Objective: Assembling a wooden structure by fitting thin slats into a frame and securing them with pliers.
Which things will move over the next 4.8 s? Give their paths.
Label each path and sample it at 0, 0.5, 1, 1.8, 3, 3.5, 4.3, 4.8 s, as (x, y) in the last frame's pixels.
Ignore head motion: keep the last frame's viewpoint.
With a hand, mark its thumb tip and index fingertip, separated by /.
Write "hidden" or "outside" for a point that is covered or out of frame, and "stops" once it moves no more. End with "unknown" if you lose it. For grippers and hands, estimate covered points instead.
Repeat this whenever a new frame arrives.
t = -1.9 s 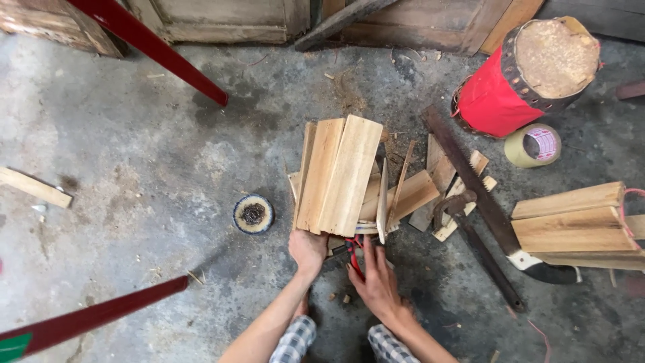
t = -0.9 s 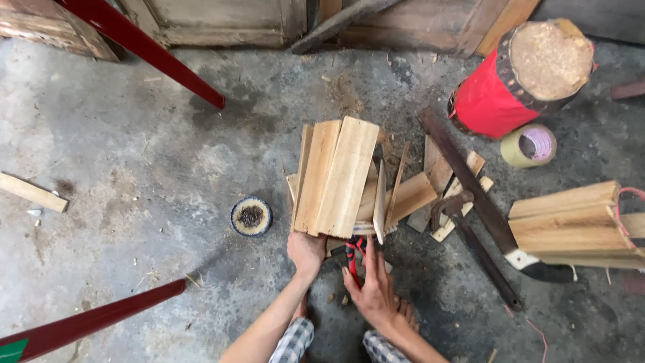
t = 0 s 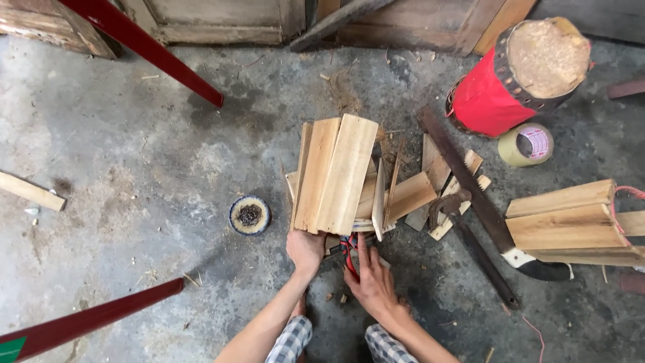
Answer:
red-handled pliers: (350, 256) (367, 272) (433, 284) (440, 280) stops
left hand: (322, 229)/(310, 229) (317, 232)/(313, 238) (319, 229)/(311, 222) (313, 228)/(302, 213) (310, 227)/(308, 217) (312, 226)/(310, 223) (310, 233)/(311, 227) (309, 230)/(310, 226)
right hand: (349, 271)/(362, 232) (368, 289)/(377, 253) (434, 303)/(443, 269) (353, 244)/(351, 235) (349, 238)/(356, 231) (353, 237)/(355, 229) (349, 236)/(351, 229) (343, 242)/(353, 228)

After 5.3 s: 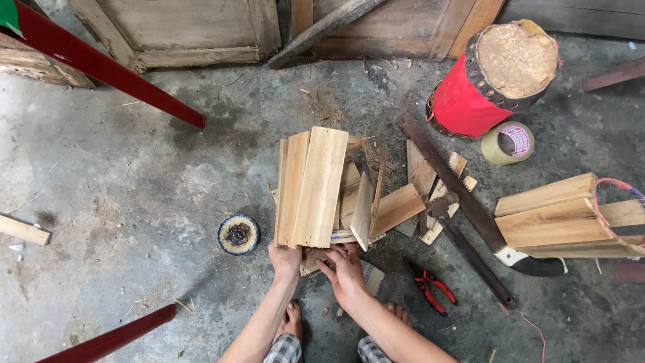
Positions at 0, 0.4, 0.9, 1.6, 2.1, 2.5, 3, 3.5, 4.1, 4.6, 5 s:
left hand: (297, 240)/(299, 237) (298, 238)/(298, 235) (299, 242)/(297, 242) (297, 243)/(301, 241) (299, 239)/(303, 241) (299, 241)/(298, 232) (300, 232)/(304, 234) (302, 236)/(303, 236) (317, 249)/(307, 234) (315, 245)/(317, 240) (307, 245)/(306, 231)
right hand: (329, 252)/(339, 238) (332, 250)/(339, 237) (325, 256)/(330, 246) (331, 251)/(336, 242) (327, 253)/(333, 238) (332, 248)/(338, 238) (327, 244)/(337, 239) (332, 236)/(335, 238) (337, 234)/(337, 238) (336, 251)/(343, 236) (424, 229)/(407, 217)

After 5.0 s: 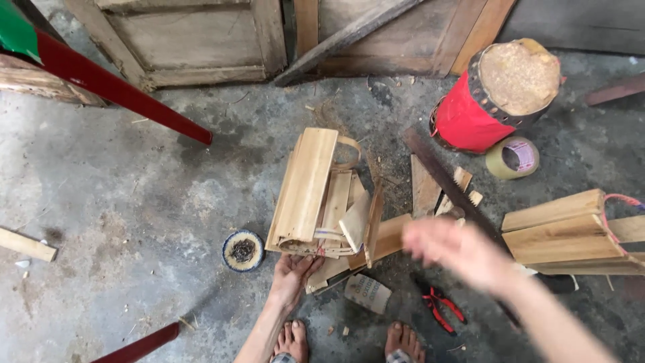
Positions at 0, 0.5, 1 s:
left hand: (307, 259)/(307, 245) (300, 256)/(304, 252) (294, 244)/(304, 244)
right hand: (423, 243)/(406, 231) (349, 177)/(348, 172) (348, 170)/(340, 163)

